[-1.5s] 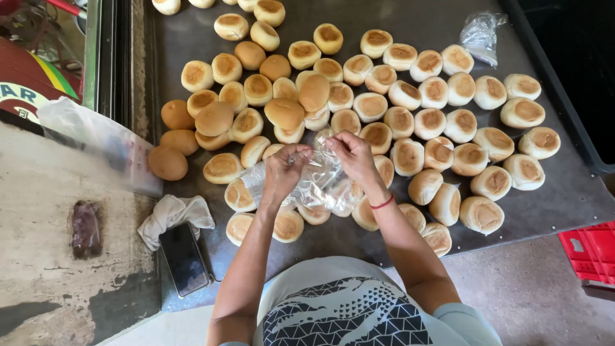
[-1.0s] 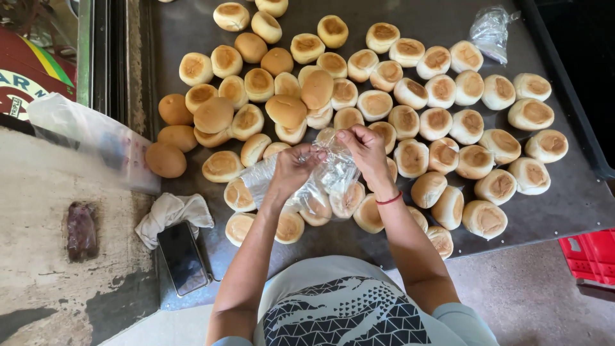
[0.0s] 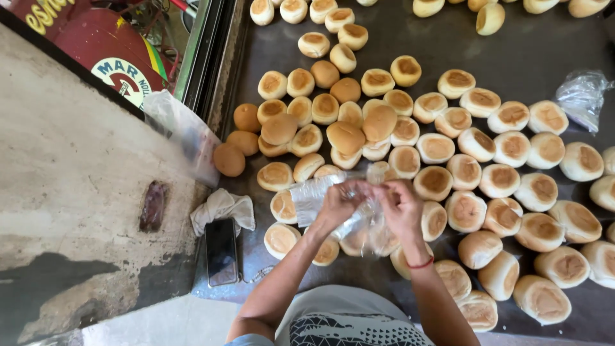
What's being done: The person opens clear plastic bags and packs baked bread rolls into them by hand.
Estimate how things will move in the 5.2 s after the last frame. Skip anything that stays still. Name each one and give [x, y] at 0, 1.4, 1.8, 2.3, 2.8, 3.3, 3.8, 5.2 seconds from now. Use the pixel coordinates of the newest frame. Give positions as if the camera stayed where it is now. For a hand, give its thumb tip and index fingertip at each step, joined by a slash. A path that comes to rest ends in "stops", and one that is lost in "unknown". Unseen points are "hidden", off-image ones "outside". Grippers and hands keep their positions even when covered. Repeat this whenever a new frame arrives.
bunch of clear plastic bags: [354, 231] [328, 222] [341, 229] [338, 219] [366, 211] [360, 223] [315, 207] [375, 229]
bread roll: [346, 136] [346, 136] [338, 139] [372, 170] [390, 165] [379, 170] [363, 126] [375, 192]
clear plastic bag: [379, 216] [346, 194] [356, 189] [346, 161] [362, 162] [384, 212] [387, 171] [383, 213]
left hand: [367, 194]/[371, 190] [316, 189]/[322, 175] [332, 190]/[325, 172] [357, 182]/[358, 150] [367, 177]/[377, 147] [375, 185]/[384, 149] [361, 154]/[362, 144] [364, 196]/[377, 177]
right hand: [378, 189]/[383, 186] [367, 163]/[369, 141] [339, 173]/[336, 135] [392, 176]/[366, 181] [384, 179]/[392, 168] [386, 171]/[376, 171] [398, 160]/[398, 155] [382, 185]/[379, 182]

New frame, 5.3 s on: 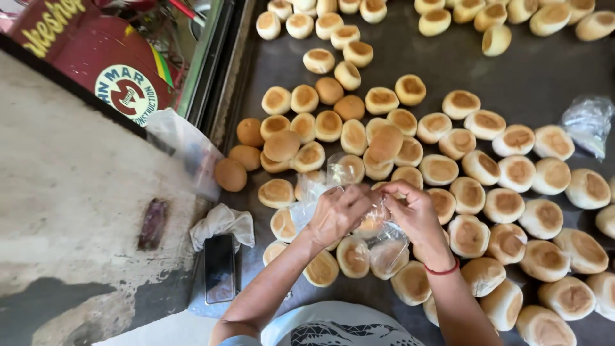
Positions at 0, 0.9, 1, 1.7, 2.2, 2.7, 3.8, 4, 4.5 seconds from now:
bunch of clear plastic bags: [363, 242] [356, 244] [353, 239] [343, 236] [349, 245] [350, 235] [352, 271] [347, 277] [355, 288]
bread roll: [368, 221] [405, 218] [386, 224] [384, 209] [382, 199] hidden hidden hidden hidden
clear plastic bag: [380, 226] [402, 278] [399, 266] [357, 207] [373, 215] hidden hidden hidden hidden
left hand: [363, 208]/[374, 190] [366, 205]/[360, 202] [374, 195]/[366, 194] [358, 188]/[355, 192] [365, 190]/[363, 189] [370, 198]/[371, 196] [366, 235]/[366, 233] [364, 238]/[365, 236] [366, 247]/[367, 248]
right hand: [382, 197]/[378, 192] [411, 236]/[413, 230] [404, 232]/[410, 221] [356, 209]/[358, 199] [374, 215]/[373, 212] [473, 184]/[478, 180] [399, 234]/[398, 236] [398, 232]/[408, 226] [400, 236]/[404, 237]

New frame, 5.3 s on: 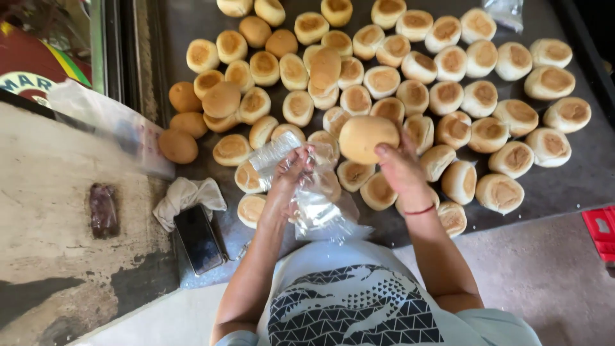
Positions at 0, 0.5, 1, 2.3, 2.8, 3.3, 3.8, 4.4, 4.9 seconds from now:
bunch of clear plastic bags: [322, 211] [323, 198] [321, 204] [268, 234] [293, 206] [294, 227] [284, 182] [325, 194] [303, 210]
bread roll: [368, 139] [345, 131] [331, 145] [340, 207] [334, 184] [323, 198] [337, 210] [342, 170] outside
clear plastic bag: [327, 173] [331, 168] [324, 175] [337, 204] [334, 188] [328, 213] [335, 216] [342, 175] outside
left hand: [305, 156]/[313, 153] [309, 149]/[313, 147] [299, 146]/[304, 145] [315, 207]/[319, 193] [318, 159]/[315, 153] [318, 177]/[321, 180] [337, 194]/[344, 180] [332, 148]/[336, 146] [304, 163]/[304, 158]
right hand: [379, 148]/[380, 120] [354, 137]/[355, 115] [326, 165]/[343, 121] [348, 193]/[345, 190] [354, 154]/[354, 153] [327, 198]/[322, 196] [353, 179]/[348, 178] [360, 171]/[358, 165] [610, 175]/outside

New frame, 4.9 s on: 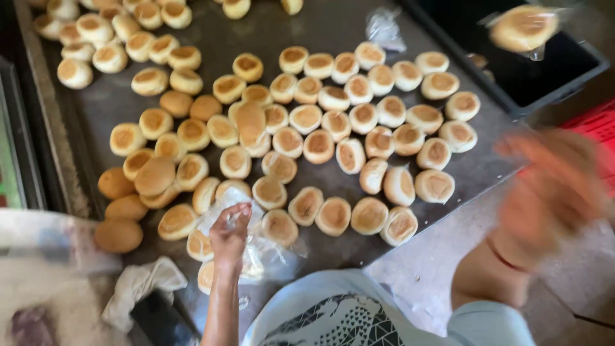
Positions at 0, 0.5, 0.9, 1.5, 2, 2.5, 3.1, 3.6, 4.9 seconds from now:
bunch of clear plastic bags: [261, 255] [266, 258] [289, 241] [271, 264] [284, 251] [270, 244] [261, 250] [251, 257] [246, 221]
bread roll: [318, 147] [318, 147] [318, 147] [318, 147] [318, 147] [318, 147] [284, 146] [274, 186] [237, 169]
clear plastic bag: hidden hidden hidden [299, 215] [296, 213] [272, 203] [254, 196] [260, 205] [250, 170]
left hand: [247, 208]/[247, 203] [243, 213]/[242, 208] [280, 206]/[275, 195] [266, 213]/[268, 208] [280, 206]/[281, 204] [247, 213]/[247, 210] [252, 193]/[236, 174] [254, 206]/[251, 174] [248, 202]/[249, 196]
right hand: [491, 151]/[504, 131] [478, 217]/[502, 185] [316, 221]/[319, 181] [316, 193]/[322, 201] [296, 205]/[301, 191] [285, 180]/[288, 174] [304, 138]/[292, 131] [286, 196]/[292, 156] [291, 186]/[287, 184]

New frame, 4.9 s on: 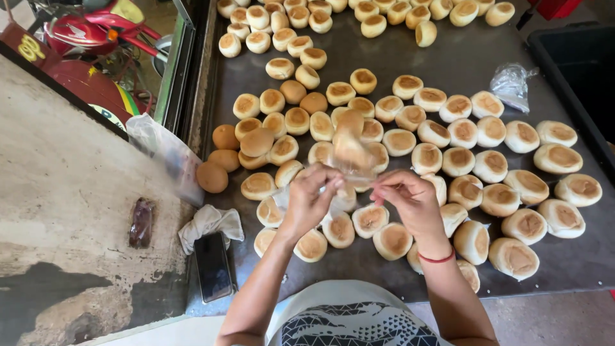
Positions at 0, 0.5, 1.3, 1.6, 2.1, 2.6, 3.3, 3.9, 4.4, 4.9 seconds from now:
bunch of clear plastic bags: [332, 202] [335, 236] [345, 244] [341, 246] [351, 221] [352, 226] [338, 236] [340, 231] [342, 235] [342, 222]
bread roll: [351, 154] [342, 203] [387, 164] [394, 201] outside hidden hidden hidden hidden hidden
clear plastic bag: [353, 163] [351, 199] [365, 185] [366, 225] outside hidden hidden hidden hidden hidden
clear plastic bag: hidden hidden hidden hidden hidden [377, 203] [368, 213] [367, 227] [361, 228] [375, 208]
left hand: [340, 188]/[343, 184] [349, 196]/[354, 196] [362, 193]/[364, 194] [361, 194]/[359, 193] [360, 200]/[370, 184] [365, 182]/[364, 173] [361, 187]/[358, 179] [360, 192]/[359, 195] [352, 191]/[353, 194] [339, 185]/[344, 187]
right hand: [380, 191]/[377, 188] [360, 198]/[355, 194] [368, 198]/[368, 190] [389, 206]/[387, 207] [396, 194]/[397, 181] [404, 182]/[400, 188] [383, 184]/[380, 186] [376, 183]/[380, 188] [364, 189]/[367, 188] [402, 186]/[420, 170]

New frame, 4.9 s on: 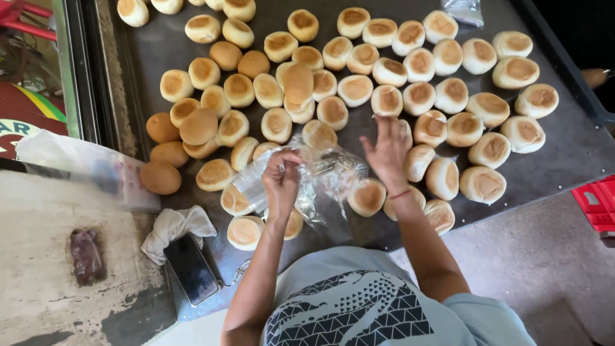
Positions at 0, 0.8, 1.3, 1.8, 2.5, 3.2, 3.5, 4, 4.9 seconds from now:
bunch of clear plastic bags: [306, 197] [307, 220] [306, 235] [284, 218] [286, 230] [282, 230] [278, 230] [283, 235] [296, 194]
bread roll: [401, 136] [314, 149] [309, 171] [295, 171] [299, 176] [297, 181] [295, 185] [302, 184] [279, 121]
clear plastic bag: [336, 173] [317, 182] [317, 177] [299, 173] [303, 175] [302, 180] [301, 182] [306, 179] [291, 127]
left hand: [293, 158]/[298, 160] [307, 170]/[297, 137] [318, 177]/[318, 148] [275, 171]/[283, 144] [287, 178]/[295, 151] [285, 179]/[295, 156] [287, 181]/[295, 157] [298, 180]/[304, 165] [294, 165]/[292, 161]
right hand: [361, 139]/[376, 118] [322, 158]/[330, 122] [327, 176]/[318, 155] [318, 174]/[311, 160] [322, 171]/[317, 165] [324, 188]/[323, 180] [325, 181]/[326, 176] [320, 161]/[320, 158] [328, 154]/[326, 150]

